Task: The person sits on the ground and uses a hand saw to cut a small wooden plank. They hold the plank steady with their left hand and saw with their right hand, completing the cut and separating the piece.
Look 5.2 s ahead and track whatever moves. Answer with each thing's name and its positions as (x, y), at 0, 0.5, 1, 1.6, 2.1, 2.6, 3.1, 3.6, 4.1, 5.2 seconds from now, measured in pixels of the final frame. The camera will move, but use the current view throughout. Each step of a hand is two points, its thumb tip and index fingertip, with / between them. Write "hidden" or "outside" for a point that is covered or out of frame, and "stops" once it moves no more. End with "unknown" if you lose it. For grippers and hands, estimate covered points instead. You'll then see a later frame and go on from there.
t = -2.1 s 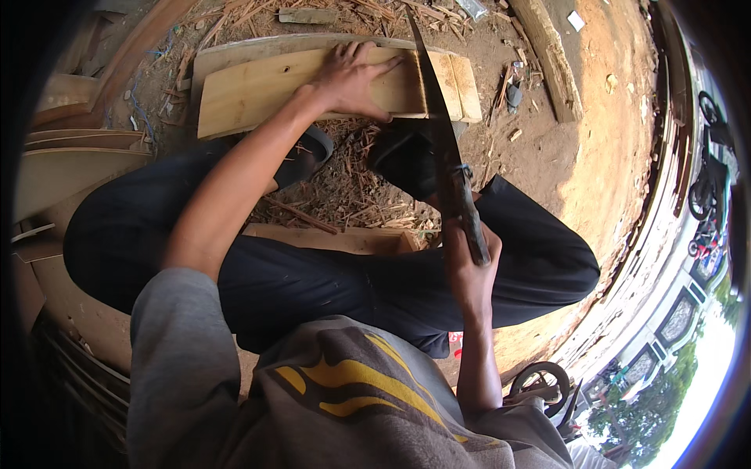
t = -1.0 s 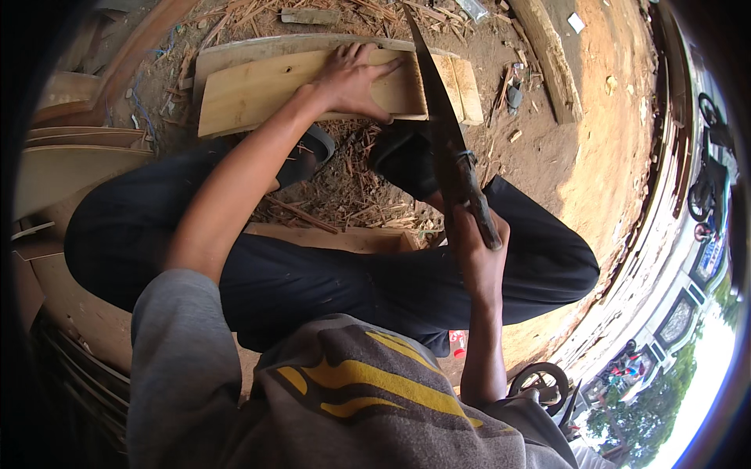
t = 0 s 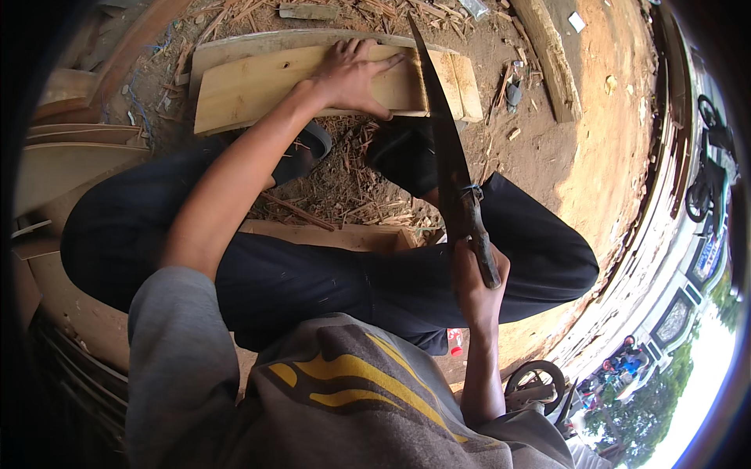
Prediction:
hand saw: (451, 161) (447, 130) (446, 105) (440, 87) (441, 101) (444, 128) (444, 135) (438, 119) (437, 99) (441, 93)
left hand: (378, 113)/(399, 56) (379, 113)/(399, 55) (379, 114)/(397, 57) (377, 117)/(398, 61) (379, 116)/(399, 57) (380, 116)/(396, 59) (379, 117)/(396, 56) (379, 117)/(398, 58) (379, 119)/(388, 63) (382, 108)/(391, 75)
right hand: (461, 237)/(454, 245) (459, 204)/(453, 220) (453, 181)/(449, 195) (449, 170)/(447, 187) (452, 181)/(445, 192) (449, 197)/(445, 214) (450, 205)/(445, 216) (448, 190)/(443, 202) (445, 171)/(439, 180) (448, 168)/(441, 183)

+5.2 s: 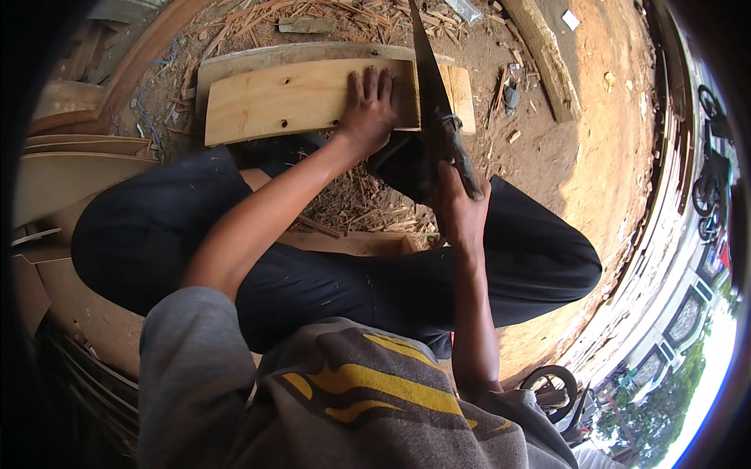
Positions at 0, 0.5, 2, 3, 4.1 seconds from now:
hand saw: (434, 98) (433, 93) (433, 120) (434, 99) (437, 95)
light wooden plank with holes: (334, 95) (334, 91) (333, 82) (336, 79) (336, 76)
left hand: (381, 116)/(388, 83) (380, 113)/(394, 75) (379, 109)/(387, 82) (379, 107)/(394, 74) (377, 106)/(398, 68)
right hand: (445, 172)/(439, 187) (443, 160)/(439, 175) (438, 188)/(432, 200) (434, 163)/(430, 177) (433, 157)/(426, 162)

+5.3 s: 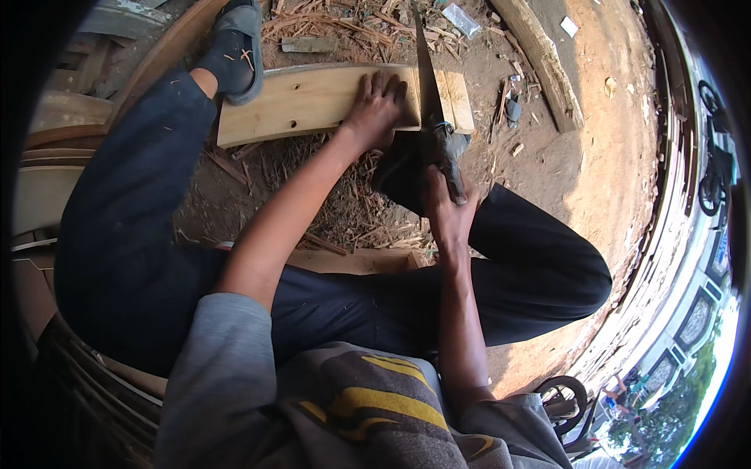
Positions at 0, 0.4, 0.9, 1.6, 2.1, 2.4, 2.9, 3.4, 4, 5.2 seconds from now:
hand saw: (433, 108) (432, 116) (430, 113) (433, 122) (434, 137) (428, 109) (432, 110) (426, 121) (433, 148) (429, 141)
left hand: (383, 124)/(394, 91) (390, 127)/(394, 90) (398, 126)/(400, 83) (393, 88)/(381, 64) (392, 87)/(380, 65) (400, 97)/(386, 61) (392, 128)/(396, 75) (390, 140)/(392, 74) (396, 79)/(387, 72) (396, 81)/(384, 70)
right hand: (433, 168)/(428, 180) (440, 180)/(436, 191) (439, 184)/(436, 196) (437, 195)/(435, 207) (437, 200)/(435, 214) (432, 177)/(429, 188) (432, 175)/(427, 179) (422, 190)/(420, 202) (432, 216)/(427, 228) (426, 208)/(425, 222)

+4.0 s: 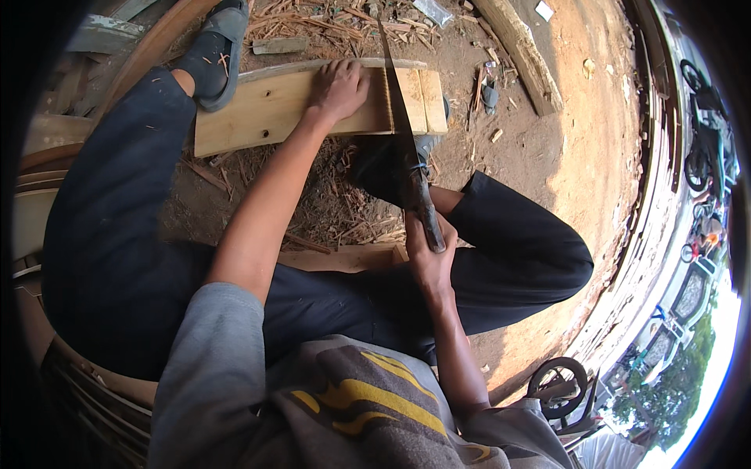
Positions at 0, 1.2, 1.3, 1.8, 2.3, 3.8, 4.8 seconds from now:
hand saw: (407, 141) (402, 134) (403, 139) (400, 111) (399, 101) (402, 134) (399, 91)
right hand: (410, 209)/(407, 221) (405, 202)/(404, 216) (403, 208)/(403, 221) (404, 185)/(403, 199) (399, 175)/(399, 187) (406, 203)/(403, 216) (399, 160)/(401, 174)

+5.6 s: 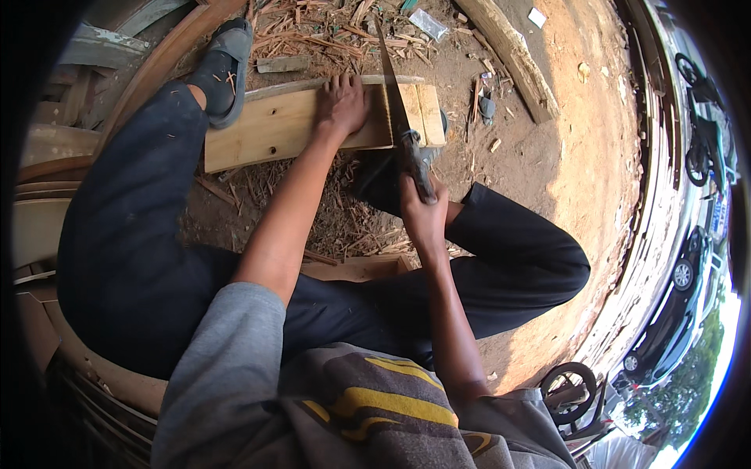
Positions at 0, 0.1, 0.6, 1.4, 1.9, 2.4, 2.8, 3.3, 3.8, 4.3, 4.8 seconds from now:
hand saw: (400, 115) (397, 112) (398, 143) (399, 131) (405, 155) (406, 155) (407, 155) (409, 171) (405, 164) (400, 134) (391, 111)
right hand: (404, 185)/(403, 197) (402, 180)/(401, 193) (400, 207)/(400, 217) (408, 202)/(406, 212) (412, 219)/(409, 228) (415, 220)/(412, 227) (421, 228)/(420, 240) (416, 236)/(414, 246) (413, 227)/(413, 239) (410, 203)/(407, 216) (402, 178)/(404, 194)

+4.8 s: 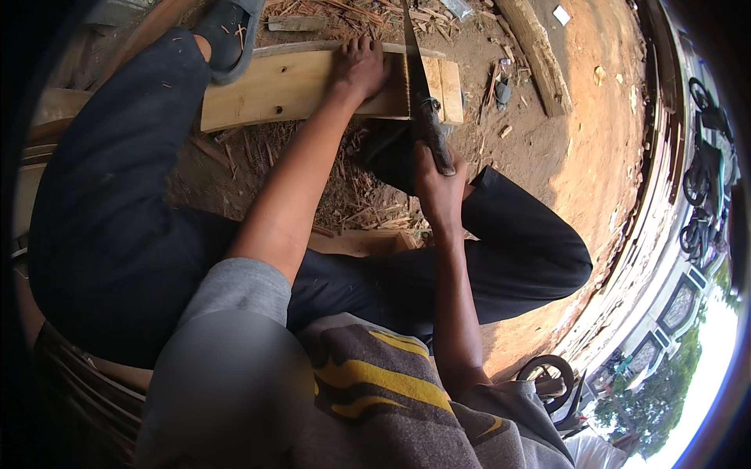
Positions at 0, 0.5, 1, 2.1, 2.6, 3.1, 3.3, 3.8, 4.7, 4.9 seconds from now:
hand saw: (419, 82) (419, 90) (419, 108) (424, 121) (425, 98) (422, 78) (422, 99) (425, 105) (424, 113) (420, 73)
left hand: (390, 58)/(376, 48) (386, 58)/(375, 35) (388, 57)/(378, 28) (393, 60)/(380, 43) (390, 59)/(379, 45) (393, 60)/(377, 45) (390, 63)/(378, 48) (391, 62)/(379, 48) stops
right hand: (422, 153)/(421, 169) (421, 164)/(421, 179) (417, 181)/(415, 193) (424, 190)/(421, 202) (426, 166)/(421, 177) (425, 146)/(422, 156) (426, 164)/(422, 177) (430, 170)/(427, 182) (420, 180)/(416, 191) (425, 133)/(420, 146)

